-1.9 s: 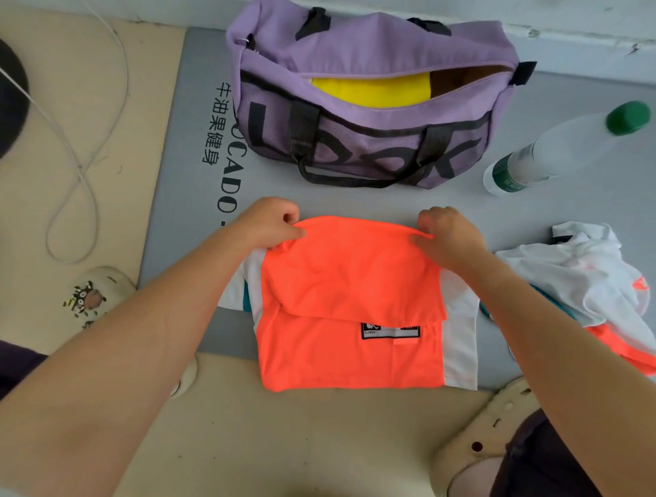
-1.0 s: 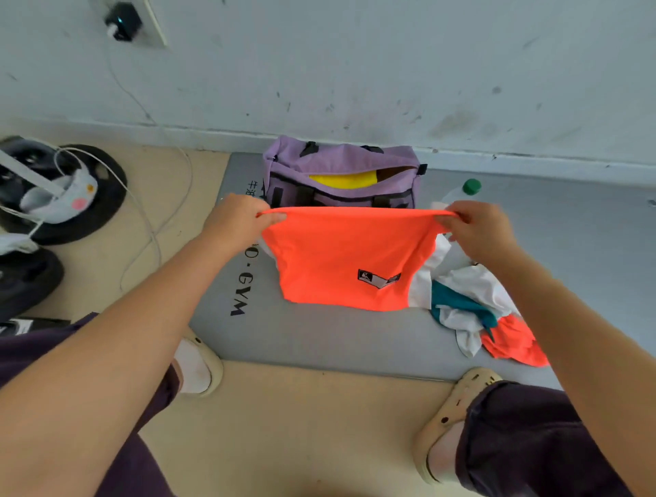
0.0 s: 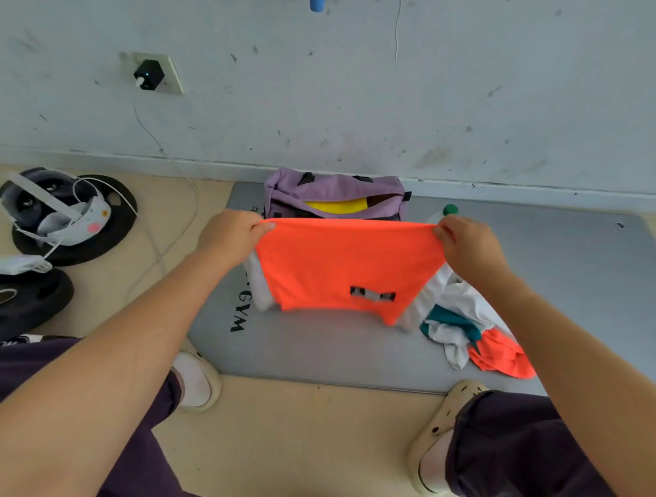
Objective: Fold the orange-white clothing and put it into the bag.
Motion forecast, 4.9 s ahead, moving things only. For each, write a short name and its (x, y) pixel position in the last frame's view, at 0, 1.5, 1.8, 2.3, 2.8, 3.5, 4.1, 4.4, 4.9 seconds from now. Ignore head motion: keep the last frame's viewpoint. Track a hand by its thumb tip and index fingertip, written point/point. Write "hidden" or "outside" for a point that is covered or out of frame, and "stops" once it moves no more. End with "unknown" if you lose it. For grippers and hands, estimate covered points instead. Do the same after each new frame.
orange, teal and white zip-collar shirt: (348, 266) (333, 319) (331, 316) (342, 318) (342, 318) (341, 316) (341, 314) stops
left hand: (272, 224)/(248, 240) (263, 300)/(255, 298) (239, 307)/(235, 296) (310, 283)/(299, 286) (317, 282)/(302, 272) (320, 283)/(316, 273) (368, 325)/(357, 294) (367, 327)/(356, 292) (376, 310)/(385, 325)
right hand: (440, 229)/(448, 239) (336, 333)/(346, 284) (336, 332)/(346, 283) (372, 293)/(390, 286) (373, 286)/(385, 285) (375, 285)/(384, 285) (419, 293)/(440, 295) (453, 324)/(460, 319) (391, 308)/(397, 318)

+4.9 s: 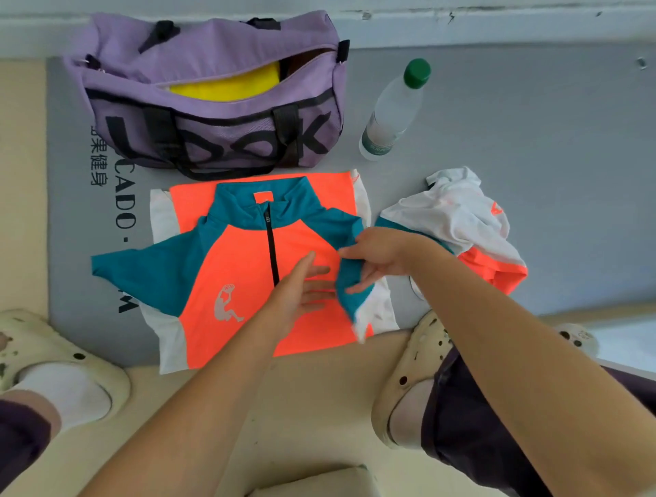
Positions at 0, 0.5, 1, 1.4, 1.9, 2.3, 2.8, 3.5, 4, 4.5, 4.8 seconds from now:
left hand: (317, 256)/(333, 272) (290, 274)/(293, 268) (299, 282)/(293, 286) (295, 280)/(288, 291) (291, 278)/(286, 291) (293, 299)/(282, 307) (285, 275)/(279, 278) (244, 249)/(236, 257) (147, 259)/(132, 246) (126, 272)/(113, 279) (110, 284)/(92, 304)
right hand: (337, 251)/(347, 263) (354, 228)/(339, 226) (360, 233)/(364, 228) (389, 308)/(394, 313) (377, 313)/(385, 314) (397, 305)/(397, 318) (382, 274)/(387, 278) (299, 255)/(313, 251) (238, 292)/(269, 249) stops

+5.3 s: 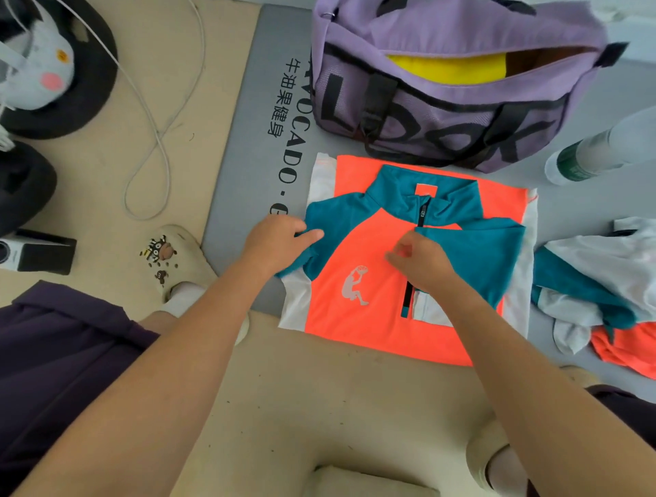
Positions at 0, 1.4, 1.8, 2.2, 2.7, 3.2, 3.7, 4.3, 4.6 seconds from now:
orange, teal and white zip-collar shirt: (410, 256) (409, 257) (406, 256) (410, 255) (405, 260) (419, 267) (399, 256) stops
left hand: (317, 229)/(287, 243) (323, 254)/(317, 259) (325, 234)/(320, 240) (377, 284)/(359, 274) (450, 313)/(442, 317) (530, 309)/(498, 295) (485, 292)/(474, 297) (488, 295)/(479, 300) (485, 296)/(476, 305)
right hand: (387, 255)/(397, 255) (393, 268)/(406, 280) (411, 244)/(415, 248) (452, 265)/(465, 269) (501, 338)/(526, 360) (512, 334)/(525, 352) (514, 240)/(517, 252) (500, 235)/(502, 242) (511, 222)/(517, 228)

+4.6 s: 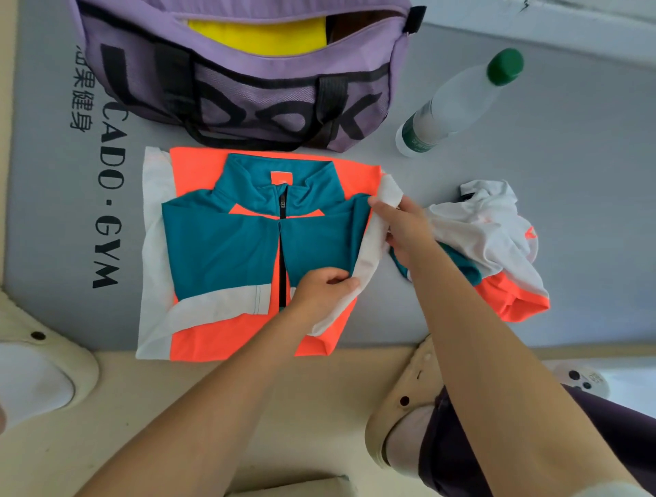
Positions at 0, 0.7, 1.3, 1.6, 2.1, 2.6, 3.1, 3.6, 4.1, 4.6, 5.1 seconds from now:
orange, teal and white zip-collar shirt: (261, 253) (255, 252) (219, 259) (200, 261) (210, 261) (224, 263) (291, 260) (288, 251) stops
left hand: (356, 280)/(351, 290) (332, 280)/(330, 264) (189, 273)/(187, 282) (164, 279)/(153, 293) (153, 282)/(148, 294) (228, 229)/(232, 201) (302, 218)/(272, 204) (244, 216)/(205, 209) (215, 242)/(212, 237) (205, 265)/(208, 274) (210, 272)/(206, 282)
right hand: (369, 201)/(376, 206) (345, 201)/(353, 203) (186, 214)/(195, 212) (147, 213)/(157, 208) (247, 265)/(261, 269) (275, 288)/(280, 278) (341, 236)/(353, 233) (289, 251)/(314, 217) (284, 256)/(317, 217) (283, 255)/(319, 216) (366, 271)/(383, 285)

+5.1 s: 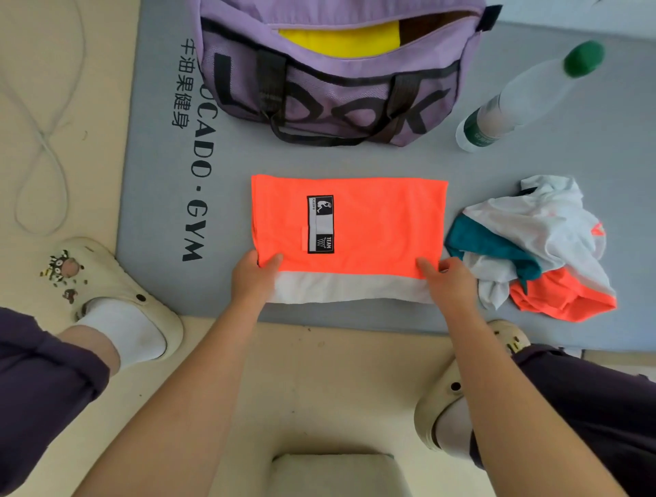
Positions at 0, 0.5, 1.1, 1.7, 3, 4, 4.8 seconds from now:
orange, teal and white zip-collar shirt: (348, 241) (345, 241) (345, 237) (342, 238) (339, 259) (345, 243) (338, 206)
left hand: (278, 253)/(273, 262) (311, 227)/(305, 200) (317, 209)/(320, 179) (306, 238)/(300, 205) (307, 263)/(297, 272) (313, 229)/(310, 231) (284, 193)/(282, 191)
right hand: (420, 260)/(436, 274) (409, 241)/(423, 237) (397, 248)/(415, 221) (392, 209)/(414, 180) (379, 265)/(395, 269) (406, 241)/(408, 223) (403, 199)/(401, 177)

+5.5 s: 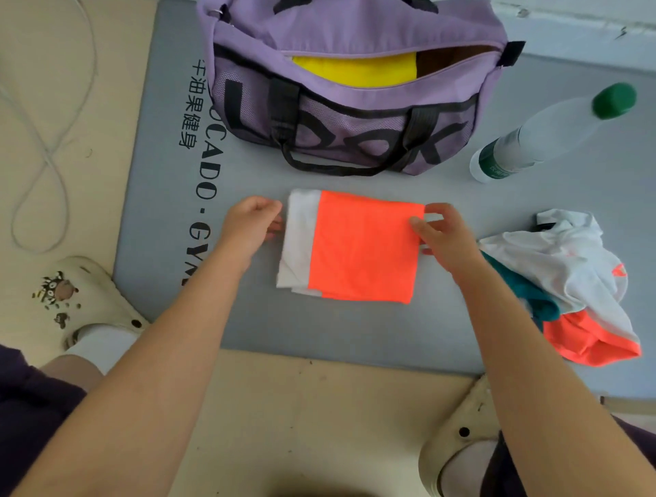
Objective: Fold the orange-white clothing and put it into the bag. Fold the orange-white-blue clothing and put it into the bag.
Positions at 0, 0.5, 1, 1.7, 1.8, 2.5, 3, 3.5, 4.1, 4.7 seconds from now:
orange, teal and white zip-collar shirt: (353, 246) (353, 248) (356, 250) (368, 222) (377, 145) (346, 103) (346, 49) (351, 35) stops
purple duffel bag: (351, 84) (351, 84) (351, 84) (351, 84) (351, 84) (351, 84) (350, 77) (353, 60) stops
left hand: (281, 204)/(280, 211) (296, 258)/(279, 277) (306, 261)/(279, 253) (328, 191)/(328, 190) (329, 124)/(329, 112) (315, 89)/(305, 88) (296, 36)/(269, 19) (283, 42)/(244, 51) (290, 12)/(249, 20) (403, 184)/(388, 195)
right hand: (412, 218)/(420, 214) (395, 271)/(421, 295) (406, 272)/(426, 280) (428, 187)/(411, 197) (455, 108)/(433, 117) (379, 77)/(386, 82) (393, 38)/(427, 33) (433, 74)/(445, 73) (421, 32)/(461, 35) (511, 227)/(520, 215)

